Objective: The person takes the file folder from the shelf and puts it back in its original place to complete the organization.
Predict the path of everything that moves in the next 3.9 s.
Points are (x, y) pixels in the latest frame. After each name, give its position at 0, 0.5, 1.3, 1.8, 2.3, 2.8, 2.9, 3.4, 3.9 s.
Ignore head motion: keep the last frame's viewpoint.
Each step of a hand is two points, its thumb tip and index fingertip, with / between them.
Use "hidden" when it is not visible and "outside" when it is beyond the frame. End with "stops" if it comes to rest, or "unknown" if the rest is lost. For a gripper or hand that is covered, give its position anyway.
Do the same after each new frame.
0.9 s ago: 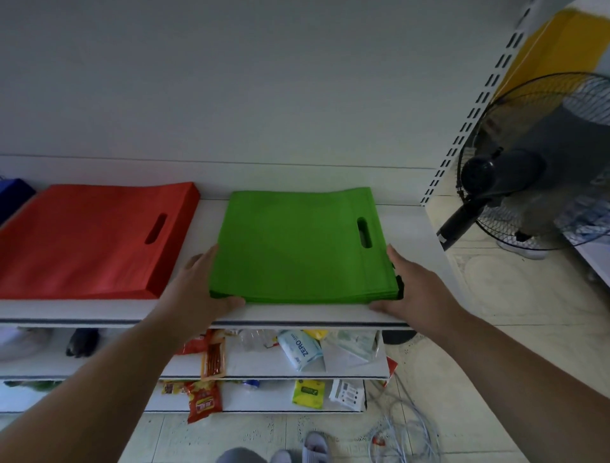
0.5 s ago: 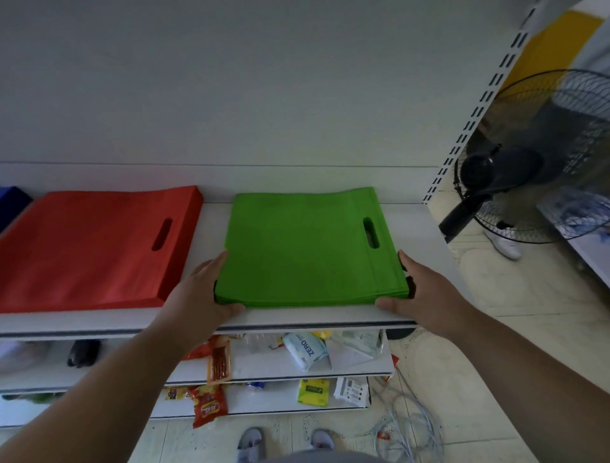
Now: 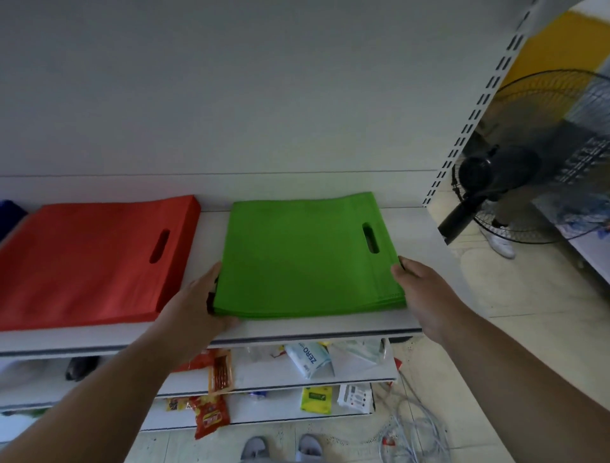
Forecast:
left hand: (241, 321)/(245, 266) (238, 263)/(245, 234) (249, 234)/(241, 209) (265, 221)/(271, 197) (272, 228)/(261, 203) (271, 229)/(261, 203) (271, 229)/(260, 203) (272, 228)/(261, 204) (283, 273)/(275, 237)
right hand: (391, 263)/(396, 253) (377, 244)/(377, 232) (383, 208)/(378, 207) (314, 218)/(304, 192) (291, 229)/(302, 200) (312, 234)/(352, 197) (316, 231)/(352, 196) (300, 256)/(310, 227) (296, 257)/(308, 225)

